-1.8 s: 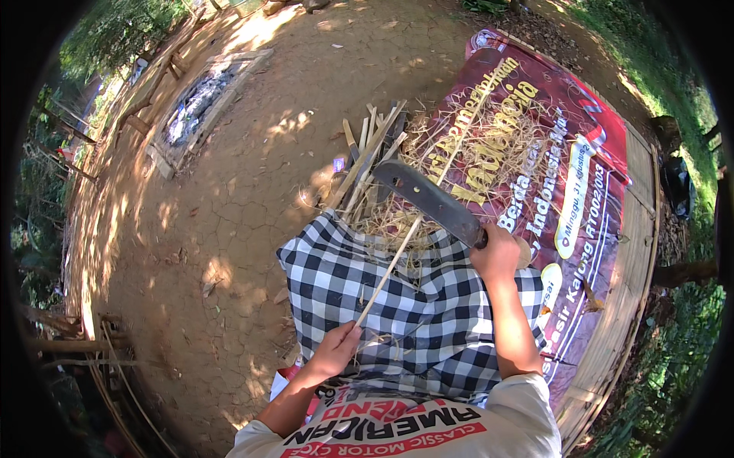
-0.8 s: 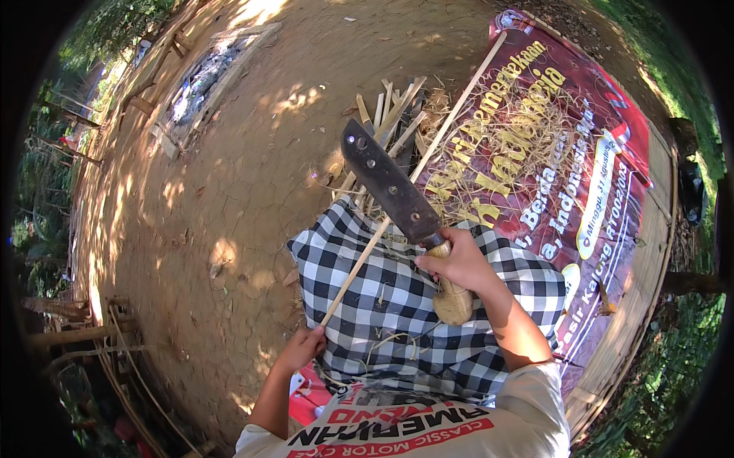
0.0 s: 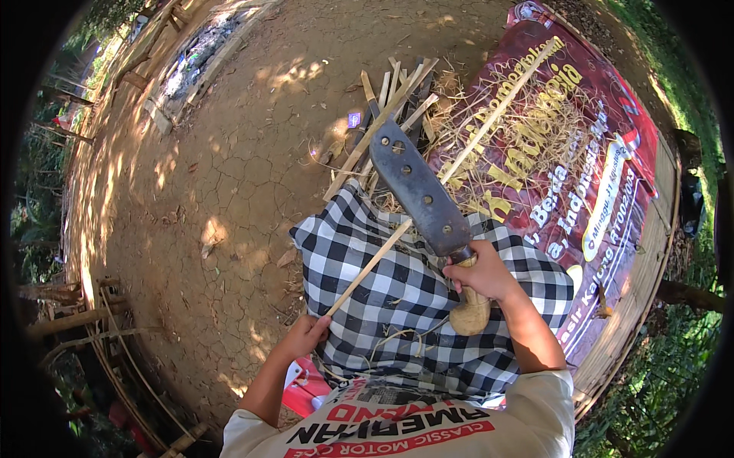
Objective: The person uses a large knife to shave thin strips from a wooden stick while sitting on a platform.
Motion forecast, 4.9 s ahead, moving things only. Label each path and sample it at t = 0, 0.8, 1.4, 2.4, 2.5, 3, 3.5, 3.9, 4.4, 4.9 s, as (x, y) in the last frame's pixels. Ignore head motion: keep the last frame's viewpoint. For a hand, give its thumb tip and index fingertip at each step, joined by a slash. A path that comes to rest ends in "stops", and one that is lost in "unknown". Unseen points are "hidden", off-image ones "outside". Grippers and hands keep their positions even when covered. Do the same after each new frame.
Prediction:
large knife with wooden handle: (431, 211) (439, 210) (427, 221) (419, 226) (439, 208) (404, 245) (422, 229) (410, 234) (402, 251) (406, 244)
long thin wooden stick: (442, 183) (441, 176) (435, 179) (431, 181) (440, 175) (427, 187) (424, 181) (418, 184) stops
right hand: (443, 270)/(448, 264) (450, 276)/(454, 270) (445, 280)/(448, 274) (440, 283)/(442, 275) (443, 273)/(446, 266) (430, 295)/(433, 289) (430, 290)/(431, 283) (434, 290)/(434, 281) (424, 305)/(424, 294) (427, 299)/(429, 292)

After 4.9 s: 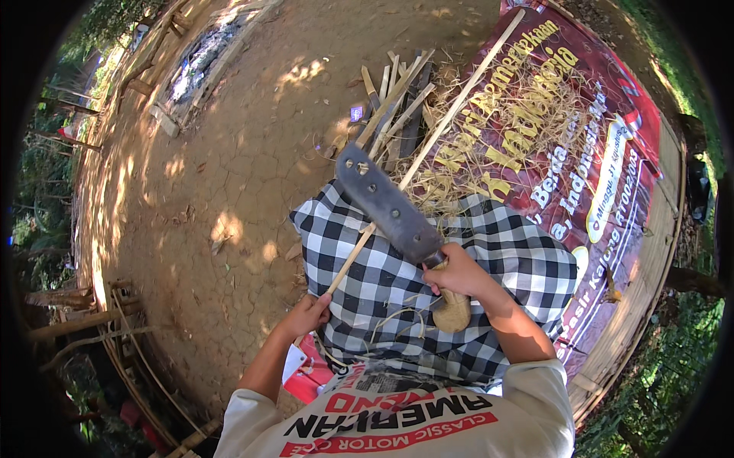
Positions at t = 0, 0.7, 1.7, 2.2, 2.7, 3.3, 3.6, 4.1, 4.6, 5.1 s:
large knife with wooden handle: (403, 223) (391, 239) (390, 240) (394, 244) (397, 243) (458, 218) (516, 229) (594, 245) (596, 280) (623, 281)
long thin wooden stick: (414, 167) (413, 167) (412, 168) (413, 172) (417, 167) (402, 152) (280, 61) (291, 188) (371, 236) (423, 268)
left hand: (329, 294)/(319, 324) (330, 296)/(321, 325) (329, 295)/(319, 324) (329, 296)/(319, 324) (329, 294)/(318, 324) (344, 280)/(334, 305) (338, 167)/(353, 206) (432, 226)/(455, 247) (477, 305)/(487, 291) (323, 256)/(305, 244)
right hand: (425, 278)/(427, 271) (418, 289)/(418, 283) (422, 295)/(423, 284) (422, 294)/(421, 287) (423, 295)/(424, 287) (455, 286)/(458, 275) (481, 299)/(490, 292) (529, 276)/(536, 277) (558, 287)/(565, 285) (605, 283)/(601, 280)

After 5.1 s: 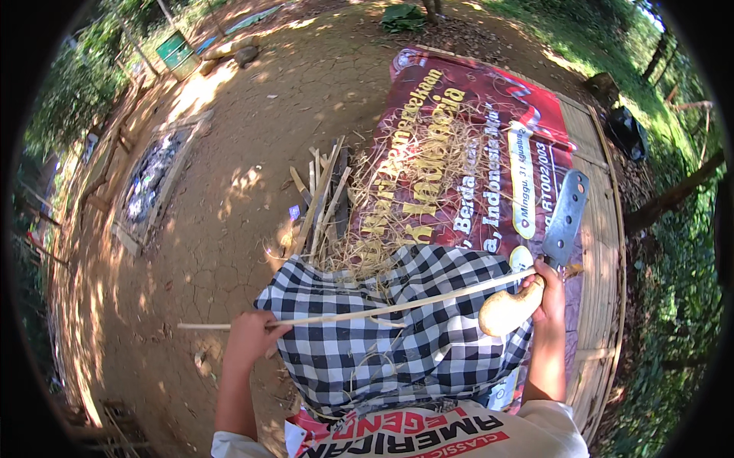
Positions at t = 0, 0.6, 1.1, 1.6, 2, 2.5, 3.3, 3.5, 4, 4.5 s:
large knife with wooden handle: (555, 250) (539, 254) (467, 244) (355, 311) (383, 295) (371, 303) (398, 277) (399, 283) (370, 306) (360, 305)
long thin wooden stick: (367, 313) (371, 194) (332, 209) (371, 202) (365, 199) (390, 206) (341, 203) (338, 216) (390, 227) (392, 231)
left hand: (289, 329)/(273, 322) (277, 347)/(276, 348) (304, 341)/(309, 358) (327, 344)/(330, 362) (318, 348)/(322, 356) (334, 344)/(335, 350) (327, 346)/(328, 356) (325, 343)/(325, 355) (341, 351)/(338, 363) (354, 349)/(350, 362)
right hand: (538, 261)/(535, 261) (513, 271)/(515, 270) (481, 302)/(486, 292) (413, 313)/(403, 292) (437, 272)/(428, 253) (430, 286)/(423, 266) (446, 272)/(443, 257) (451, 276)/(448, 263) (422, 288)/(418, 271) (418, 303)/(415, 287)

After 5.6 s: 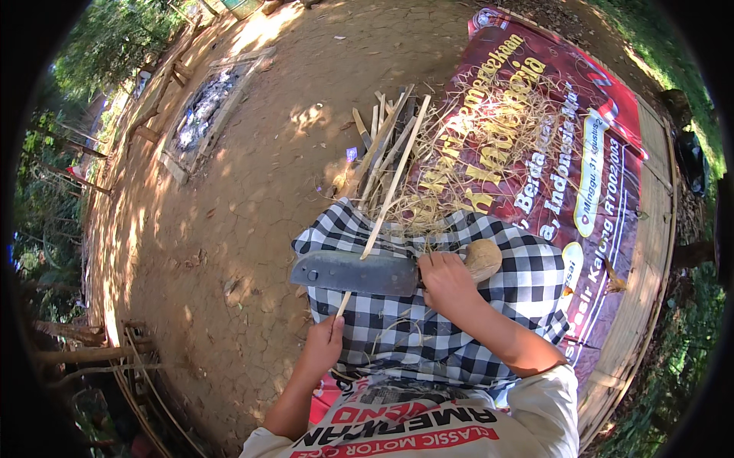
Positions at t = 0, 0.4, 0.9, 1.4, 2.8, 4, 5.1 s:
large knife with wooden handle: (384, 275) (366, 272) (360, 270) (371, 255) (378, 253) (429, 176) (446, 162)
long thin wooden stick: (382, 215) (369, 207) (380, 211) (376, 216) (381, 211) (376, 207) (373, 203)
left hand: (342, 317)/(339, 329) (338, 310)/(337, 322) (344, 305)/(343, 316) (342, 307)/(341, 319) (332, 309)/(330, 327) (324, 308)/(321, 330) (321, 304)/(317, 327)
right hand: (434, 281)/(430, 268) (404, 286)/(405, 277) (400, 285)/(403, 274) (406, 262)/(411, 254) (424, 239)/(423, 231) (455, 199)/(458, 192) (472, 187)/(476, 181)

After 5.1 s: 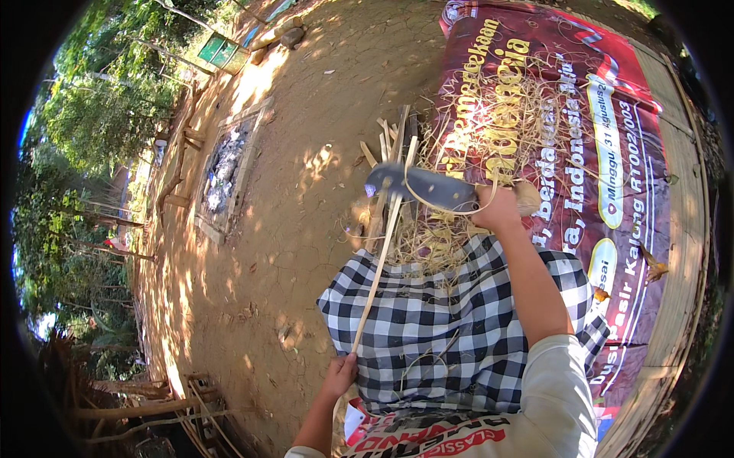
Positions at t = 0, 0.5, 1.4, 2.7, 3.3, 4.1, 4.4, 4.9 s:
large knife with wooden handle: (445, 192) (477, 157) (403, 227) (461, 189) (488, 162) (415, 203) (393, 275) (428, 206)
long thin wooden stick: (384, 250) (379, 234) (380, 285) (386, 296) (381, 261) (377, 259) (385, 263) (384, 266)
right hand: (478, 212)/(481, 203) (481, 197)/(491, 198) (440, 250)/(445, 236) (492, 209)/(497, 202) (495, 203)/(503, 203) (446, 239)/(453, 226) (437, 275)/(436, 261) (461, 231)/(468, 220)

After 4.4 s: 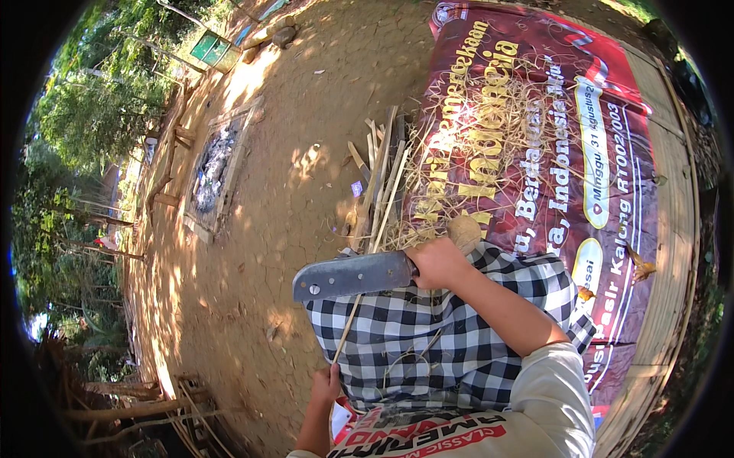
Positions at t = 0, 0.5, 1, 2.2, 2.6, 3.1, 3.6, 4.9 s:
large knife with wooden handle: (376, 273) (411, 205) (428, 177) (395, 226) (403, 205) (431, 199) (404, 212) (400, 248)
long thin wooden stick: (370, 261) (369, 264) (374, 269) (372, 279) (375, 289) (389, 290) stops
right hand: (419, 273)/(419, 259) (443, 230)/(451, 220) (458, 208)/(465, 201) (432, 259)/(428, 245) (432, 243)/(433, 238) (436, 252)/(441, 234) (428, 269)/(431, 259) (418, 291)/(418, 281)

